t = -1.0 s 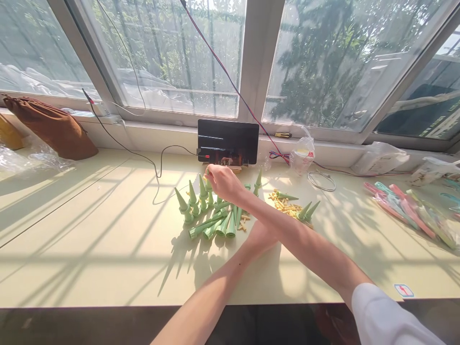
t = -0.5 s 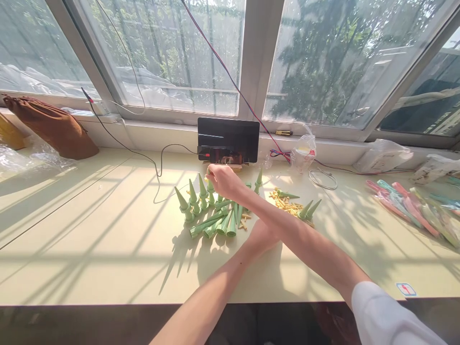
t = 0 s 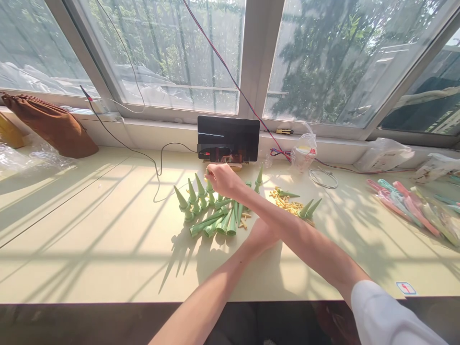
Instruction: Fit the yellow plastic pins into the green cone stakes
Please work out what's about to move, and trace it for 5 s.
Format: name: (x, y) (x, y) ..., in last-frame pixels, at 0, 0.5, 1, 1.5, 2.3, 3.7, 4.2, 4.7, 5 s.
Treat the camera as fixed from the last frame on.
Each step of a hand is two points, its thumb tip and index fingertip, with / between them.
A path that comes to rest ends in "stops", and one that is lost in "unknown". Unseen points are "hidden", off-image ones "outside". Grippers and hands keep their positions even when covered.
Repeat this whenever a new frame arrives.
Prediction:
yellow plastic pin: (206, 176) (206, 176) (205, 177) (206, 177) (207, 180) (219, 169) hidden hidden hidden
right hand: (208, 175)/(212, 182) (208, 175)/(212, 182) (207, 177)/(212, 184) (208, 176)/(212, 183) (211, 175)/(213, 182) (219, 174)/(217, 165) (279, 187)/(276, 189) (268, 202)/(265, 204) (268, 202)/(265, 205)

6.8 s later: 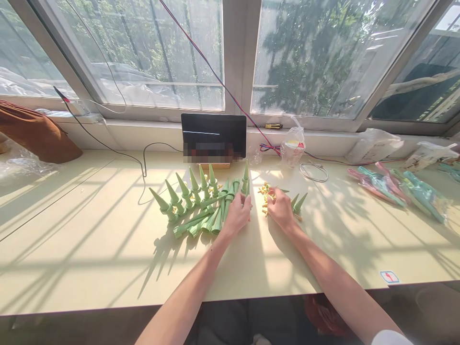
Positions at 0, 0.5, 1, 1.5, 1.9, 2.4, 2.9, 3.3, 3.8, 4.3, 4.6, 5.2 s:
green cone stake: (243, 198) (244, 200) (251, 192) (252, 195) (253, 196) (251, 194) (247, 195) (246, 195) (248, 195) (246, 195) stops
yellow plastic pin: hidden hidden (261, 196) (257, 200) (257, 201) (257, 199) (254, 200) stops
left hand: (250, 196)/(248, 204) (252, 197)/(251, 205) (253, 196)/(255, 205) (254, 197)/(257, 204) (256, 198)/(257, 205) (256, 202)/(256, 205) (254, 201)/(251, 202) (252, 200)/(248, 207) (255, 201)/(251, 206) (253, 199)/(251, 203) (248, 198)/(248, 203) (245, 194)/(249, 197)
right hand: (270, 197)/(266, 190) (267, 196)/(263, 189) (262, 197)/(257, 191) (258, 201)/(255, 197) (258, 201)/(255, 199) (260, 199)/(257, 196) (257, 200)/(253, 197) (255, 201)/(252, 201) (257, 201)/(251, 203) (258, 200)/(255, 206) (257, 199)/(255, 207) (257, 198)/(252, 200)

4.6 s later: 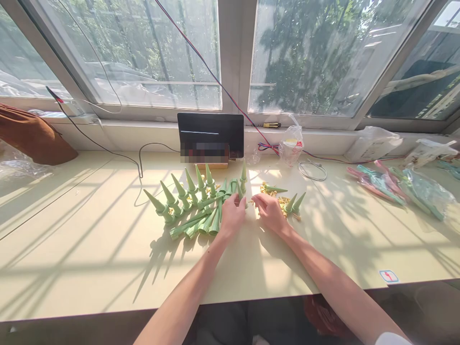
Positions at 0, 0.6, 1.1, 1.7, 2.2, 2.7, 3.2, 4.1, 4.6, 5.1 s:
green cone stake: (240, 193) (240, 194) (245, 200) (247, 193) (248, 195) (243, 196) (246, 202) stops
left hand: (246, 198)/(246, 203) (243, 194)/(247, 198) (250, 197)/(249, 199) (254, 201)/(255, 199) (251, 202)/(252, 201) (249, 198)/(248, 197) (246, 196)/(243, 193) (248, 197)/(247, 195) stops
right hand: (255, 199)/(253, 207) (255, 199)/(250, 201) (254, 200)/(250, 201) (254, 198)/(251, 199) (255, 198)/(252, 199) (256, 198)/(253, 198) (255, 199)/(253, 198) (256, 198)/(252, 199) stops

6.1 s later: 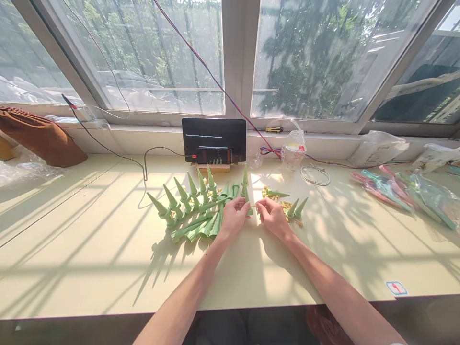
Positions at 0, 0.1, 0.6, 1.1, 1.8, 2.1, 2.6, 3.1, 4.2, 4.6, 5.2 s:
green cone stake: (249, 207) (249, 207) (249, 205) (250, 195) (251, 198) (252, 197) (251, 198) (250, 198) (248, 206) (248, 210) (249, 203)
left hand: (252, 202)/(250, 201) (252, 202)/(249, 200) (253, 202)/(249, 199) (256, 207)/(253, 199) (252, 207)/(252, 201) (251, 204)/(252, 200) (251, 204)/(251, 202) (250, 205)/(250, 204) (249, 205)/(249, 215) (248, 205)/(248, 216) (251, 205)/(252, 212)
right hand: (257, 203)/(257, 209) (257, 203)/(257, 210) (257, 203)/(259, 212) (259, 199)/(261, 211) (255, 202)/(258, 216) (256, 203)/(260, 214) (255, 205)/(260, 216) (252, 207)/(258, 218) stops

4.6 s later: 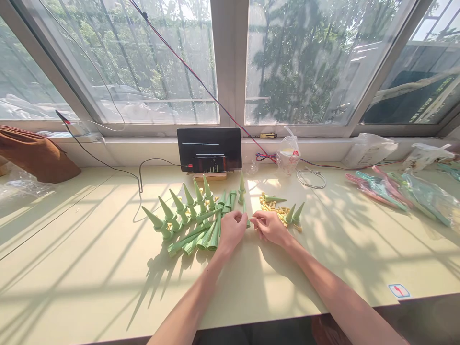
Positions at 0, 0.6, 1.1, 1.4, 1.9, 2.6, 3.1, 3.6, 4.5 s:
green cone stake: (247, 218) (248, 210) (249, 208) (249, 209) (249, 209) (250, 209) (251, 209) (250, 211) (250, 206)
yellow plastic pin: (249, 218) (250, 218) (252, 216) (254, 214) stops
left hand: (247, 213)/(246, 225) (249, 212)/(250, 220) (252, 214)/(251, 217) (254, 220)/(255, 216) (254, 221)/(252, 213) (254, 221)/(252, 210) (254, 221)/(253, 210) (254, 223)/(253, 217) (254, 216)/(254, 209)
right hand: (250, 219)/(254, 228) (251, 219)/(255, 228) (254, 215)/(258, 225) (255, 213)/(259, 222) (255, 213)/(259, 223) (255, 212)/(259, 222) (254, 211)/(260, 221) (255, 212)/(260, 221) (257, 206)/(258, 215)

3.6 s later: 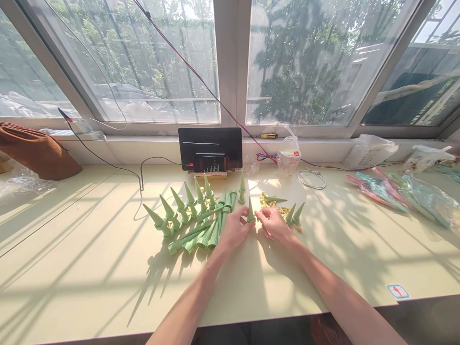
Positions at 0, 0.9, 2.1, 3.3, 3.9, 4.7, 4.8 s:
left hand: (254, 222)/(254, 217) (254, 216)/(254, 208) (254, 208)/(254, 211) (255, 211)/(251, 205) (254, 212)/(252, 205) (256, 208)/(255, 211) (257, 209)/(255, 210)
right hand: (255, 212)/(260, 221) (257, 206)/(259, 214) (257, 207)/(257, 211) (257, 207)/(259, 212) (258, 207)/(259, 212) (259, 205)/(261, 214) (259, 206)/(261, 215)

